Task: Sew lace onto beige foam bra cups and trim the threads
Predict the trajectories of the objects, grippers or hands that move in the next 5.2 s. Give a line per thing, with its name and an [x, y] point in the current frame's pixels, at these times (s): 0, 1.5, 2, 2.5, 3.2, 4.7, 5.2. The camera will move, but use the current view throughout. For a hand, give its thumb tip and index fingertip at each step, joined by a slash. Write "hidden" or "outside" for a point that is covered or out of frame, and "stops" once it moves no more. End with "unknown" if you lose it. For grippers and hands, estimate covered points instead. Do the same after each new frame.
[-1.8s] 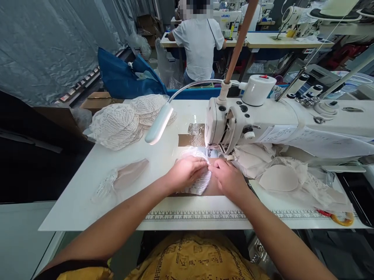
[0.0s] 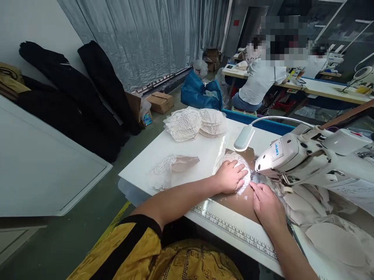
beige foam bra cup with white lace: [238, 170] [187, 160] stops
beige foam bra cup with white lace: [178, 165] [304, 241] [238, 210] [230, 229] [226, 217] [228, 232] [221, 167]
left hand: [245, 181]/[247, 172] [206, 189]/[206, 169] [231, 213]/[234, 216] [233, 231]/[237, 216] [233, 230]/[237, 226] [252, 209]/[241, 212] [242, 174]/[238, 179]
right hand: [257, 192]/[250, 183] [279, 256]/[275, 230] [258, 219]/[259, 219] [250, 231]/[258, 227] [257, 220]/[254, 223] [253, 212]/[252, 217] [272, 196]/[265, 193]

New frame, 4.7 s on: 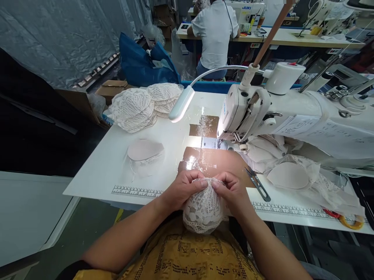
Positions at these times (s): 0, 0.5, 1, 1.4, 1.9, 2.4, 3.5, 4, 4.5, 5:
beige foam bra cup with white lace: [204, 205] [193, 144] [202, 147] [202, 142] [202, 140] [200, 143] [203, 168] [204, 158] [205, 163] [204, 163]
left hand: [208, 181]/[203, 187] [203, 148]/[202, 154] [219, 158]/[218, 160] [217, 151]/[218, 150] [212, 148]/[217, 143] [201, 154]/[211, 152] [211, 158]/[218, 150] [208, 174]/[218, 176] [216, 162]/[212, 163] [213, 159]/[211, 163]
right hand: [213, 182]/[215, 187] [232, 160]/[226, 160] [226, 163]/[218, 161] [227, 160]/[217, 150] [227, 161]/[216, 150] [227, 160]/[217, 154] [226, 158]/[219, 154] [229, 160]/[220, 156] [230, 160]/[221, 156] [229, 167]/[219, 161]

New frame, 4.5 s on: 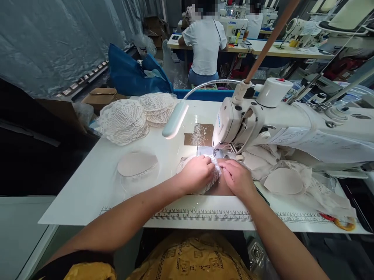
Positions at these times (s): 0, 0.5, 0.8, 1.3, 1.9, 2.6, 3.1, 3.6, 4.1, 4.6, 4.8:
beige foam bra cup with white lace: [202, 174] [201, 174] [201, 174] [200, 173] [200, 172] [201, 173] [200, 162] [196, 154] [196, 149] [197, 150] [197, 170]
left hand: [213, 173]/[209, 174] [210, 170]/[208, 173] [209, 165]/[205, 171] [213, 177]/[217, 176] [215, 178]/[218, 175] [204, 171]/[214, 166] [205, 163]/[214, 158] [208, 163]/[215, 162] [204, 156]/[215, 154] [204, 157]/[210, 152] [207, 162]/[205, 160]
right hand: [227, 169]/[217, 166] [227, 177]/[216, 171] [228, 183]/[218, 182] [230, 186]/[219, 183] [231, 183]/[218, 175] [228, 181]/[217, 176] [226, 174]/[217, 173] [224, 170]/[214, 166] [221, 168]/[213, 164] [211, 190]/[211, 196] [220, 169]/[218, 176]

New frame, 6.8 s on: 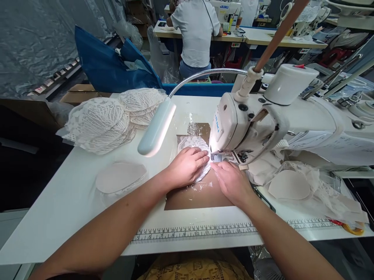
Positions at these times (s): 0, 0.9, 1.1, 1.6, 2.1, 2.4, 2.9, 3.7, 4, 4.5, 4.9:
beige foam bra cup with white lace: [195, 157] [193, 156] [194, 156] [194, 157] [193, 157] [194, 157] [194, 156] [193, 154] [193, 154] [190, 147] [190, 144]
left hand: [206, 167]/[210, 160] [205, 177]/[211, 172] [204, 175]/[212, 171] [207, 177]/[212, 170] [207, 176]/[214, 169] [207, 173]/[211, 164] [208, 177]/[214, 172] [206, 179]/[212, 171] [206, 178]/[213, 170] [205, 168]/[210, 158] [200, 160]/[201, 151]
right hand: [219, 173]/[210, 165] [221, 174]/[210, 167] [220, 174]/[210, 167] [221, 173]/[212, 165] [221, 179]/[210, 174] [222, 174]/[212, 166] [223, 172]/[214, 163] [222, 174]/[211, 168] [222, 175]/[211, 167] [222, 173]/[211, 164] [219, 173]/[212, 167]

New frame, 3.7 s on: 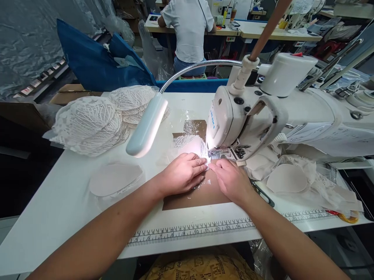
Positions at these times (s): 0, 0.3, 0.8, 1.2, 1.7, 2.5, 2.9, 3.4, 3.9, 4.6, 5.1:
beige foam bra cup with white lace: [116, 180] [116, 180] [116, 180] [116, 180] [150, 181] [200, 183] [203, 185] [199, 184] [197, 178] [195, 180] [194, 176]
beige foam bra cup with white lace: [191, 152] [190, 152] [187, 145] [186, 143] [170, 140] stops
left hand: [204, 177]/[210, 168] [204, 176]/[210, 167] [203, 166]/[207, 155] [197, 158]/[198, 149] [133, 160]/[126, 153] [195, 164]/[199, 160] [210, 179]/[210, 174] [206, 178]/[209, 159] [204, 177]/[210, 170] [206, 178]/[210, 169] [204, 172]/[210, 165]
right hand: [220, 172]/[209, 165] [220, 172]/[209, 165] [220, 170]/[209, 162] [217, 170]/[209, 165] [218, 174]/[211, 167] [215, 180]/[214, 185] [215, 175]/[213, 172] [214, 171]/[211, 163] [222, 167]/[213, 163] [221, 171]/[210, 168] [220, 169]/[210, 164]

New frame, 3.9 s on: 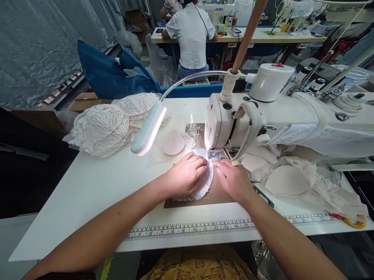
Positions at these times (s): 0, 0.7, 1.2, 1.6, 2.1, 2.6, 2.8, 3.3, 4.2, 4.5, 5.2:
beige foam bra cup with white lace: [196, 179] [195, 181] [194, 177] [194, 174] [195, 172] [194, 166] [193, 163] [192, 158] [192, 158] [192, 157] [191, 154]
left hand: [203, 178]/[209, 170] [204, 178]/[209, 170] [202, 173]/[209, 166] [199, 173]/[211, 169] [201, 170]/[211, 164] [202, 170]/[210, 161] [202, 168]/[208, 159] [201, 177]/[207, 168] [200, 179]/[209, 170] [199, 179]/[208, 170] [198, 175]/[207, 169]
right hand: [221, 168]/[212, 165] [220, 172]/[210, 169] [219, 170]/[209, 165] [219, 171]/[209, 165] [217, 169]/[209, 162] [218, 170]/[209, 164] [217, 169]/[207, 162] [220, 173]/[208, 169] [221, 175]/[209, 171] [222, 175]/[209, 168] [219, 176]/[207, 173]

